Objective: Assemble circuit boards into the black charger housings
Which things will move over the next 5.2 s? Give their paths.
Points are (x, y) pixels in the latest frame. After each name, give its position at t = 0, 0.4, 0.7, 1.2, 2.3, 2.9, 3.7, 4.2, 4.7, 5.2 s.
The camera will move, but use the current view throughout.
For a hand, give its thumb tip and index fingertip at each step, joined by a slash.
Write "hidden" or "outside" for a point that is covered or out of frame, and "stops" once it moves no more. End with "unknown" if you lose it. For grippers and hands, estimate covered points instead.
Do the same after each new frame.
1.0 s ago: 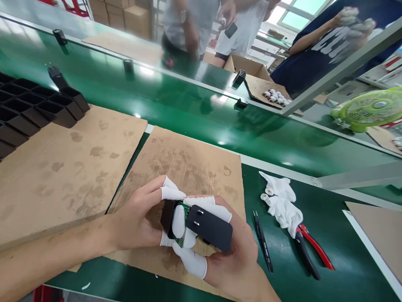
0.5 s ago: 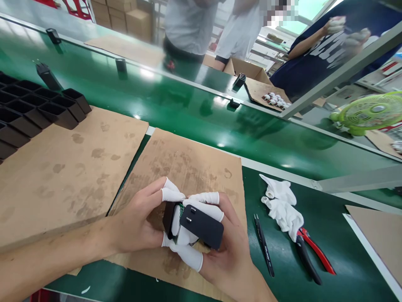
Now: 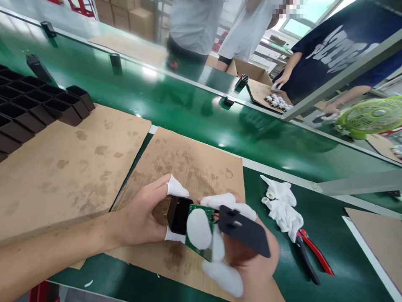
green circuit board with black plug cap: (217, 229) (204, 225) (200, 225) (195, 223) (195, 221) (200, 224) (193, 221) (189, 217) (187, 217) (212, 223)
left hand: (190, 235)/(191, 204) (191, 240)/(192, 205) (189, 234)/(190, 203) (182, 227)/(187, 205) (184, 229)/(183, 210) (184, 227)/(184, 209) (180, 223)/(185, 208) (180, 226)/(180, 211) (187, 232)/(180, 209) (185, 225)/(184, 202)
right hand: (191, 266)/(207, 225) (182, 270)/(198, 203) (176, 261)/(193, 206) (172, 250)/(190, 207) (178, 243)/(190, 205) (180, 246)/(199, 203) (177, 241)/(188, 202) (171, 239)/(178, 200) (179, 226)/(180, 196) (189, 254)/(204, 205)

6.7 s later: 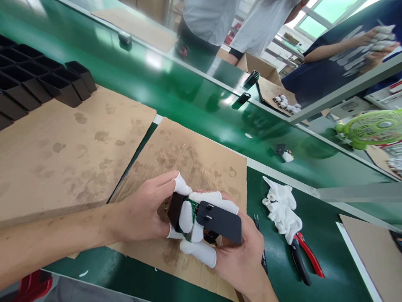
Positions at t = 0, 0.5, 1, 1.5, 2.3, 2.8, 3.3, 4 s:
left hand: (176, 215)/(183, 206) (181, 217)/(185, 203) (179, 216)/(184, 203) (182, 217)/(184, 205) (174, 215)/(184, 206) (167, 216)/(178, 209) (172, 215)/(177, 208) unknown
right hand: (174, 246)/(195, 196) (179, 246)/(200, 204) (175, 243)/(198, 198) (175, 244)/(195, 200) (173, 239)/(187, 210) (172, 235)/(184, 204) (168, 238)/(182, 203) (176, 225)/(187, 197)

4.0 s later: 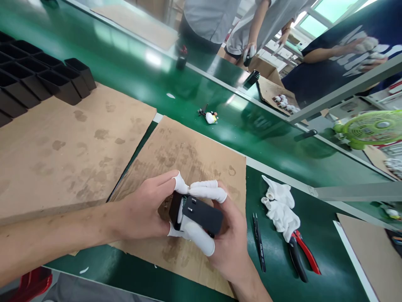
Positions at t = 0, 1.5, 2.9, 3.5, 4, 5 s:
black charger housing: hidden (176, 209) (176, 209) (176, 208) (177, 209) (182, 218)
green circuit board with black plug cap: (194, 214) (204, 230) (198, 220) (195, 217) (192, 213) (199, 212)
right hand: (176, 223)/(188, 195) (178, 245)/(201, 211) (174, 241)/(194, 199) (174, 236)/(189, 197) (170, 235)/(185, 191) (167, 255)/(198, 193)

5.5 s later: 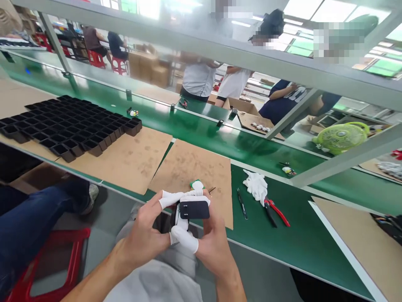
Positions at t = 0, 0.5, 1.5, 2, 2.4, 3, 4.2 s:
black charger housing: (179, 216) (171, 253) (165, 216) (188, 192) (197, 192) (193, 183) (181, 183)
green circuit board with black plug cap: (188, 211) (179, 248) (180, 208) (196, 184) (203, 180) (190, 170) (177, 172)
left hand: (179, 224)/(186, 197) (176, 253)/(178, 229) (171, 216)/(175, 196) (189, 193)/(190, 180) (199, 196)/(200, 179) (191, 188)/(188, 177) (186, 187)/(182, 181)
right hand: (171, 230)/(183, 199) (188, 234)/(178, 229) (173, 229)/(174, 220) (192, 198)/(195, 187) (205, 192)/(205, 186) (202, 179)/(197, 180) (217, 196)/(212, 189)

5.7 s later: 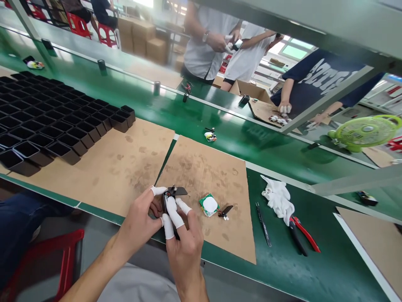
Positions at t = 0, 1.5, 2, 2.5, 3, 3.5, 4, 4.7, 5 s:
black charger housing: (167, 204) (167, 207) (167, 206) (172, 205) (172, 206) (175, 207) (172, 209) (172, 206) (176, 204)
green circuit board with black plug cap: (174, 194) (170, 201) (169, 201) (174, 200) (173, 201) (176, 202) (174, 205) (173, 203) (178, 201)
left hand: (161, 214)/(166, 204) (161, 217)/(169, 208) (160, 221)/(168, 208) (165, 221)/(171, 208) (170, 218)/(172, 206) (171, 218)/(172, 211) (169, 219)/(168, 210) (167, 217)/(167, 209) (170, 216)/(169, 200)
right hand: (171, 217)/(170, 201) (174, 212)/(167, 207) (174, 217)/(169, 207) (179, 214)/(171, 200) (179, 214)/(171, 201) (183, 215)/(176, 206) (180, 220)/(176, 207) (179, 217)/(172, 210) (181, 215)/(176, 201)

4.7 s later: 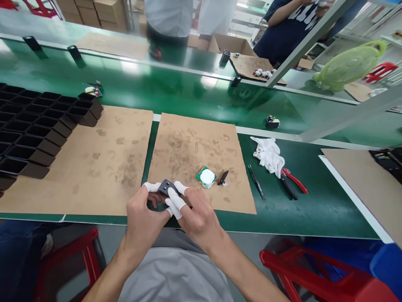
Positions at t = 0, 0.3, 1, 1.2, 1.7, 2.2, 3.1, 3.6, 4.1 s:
black charger housing: (166, 190) (170, 187) (178, 190) (175, 189) (205, 189) (178, 186) (180, 190) stops
green circuit board with black plug cap: (168, 187) (172, 184) (180, 187) (176, 186) (177, 184) (178, 182) (180, 187) (180, 187) (177, 187)
left hand: (165, 202)/(162, 194) (167, 200)/(162, 186) (147, 195)/(142, 186) (150, 196)/(143, 186) (151, 199)/(145, 189) (152, 200)/(146, 189) (176, 194)/(179, 181) (171, 188)/(180, 180) (171, 190)/(182, 182)
right hand: (176, 200)/(167, 195) (177, 197)/(167, 186) (182, 202)/(176, 188) (176, 201)/(169, 190) (210, 185)/(203, 180) (182, 196)/(174, 183) (184, 193)/(180, 180) (186, 193)/(180, 181) (184, 198)/(172, 186)

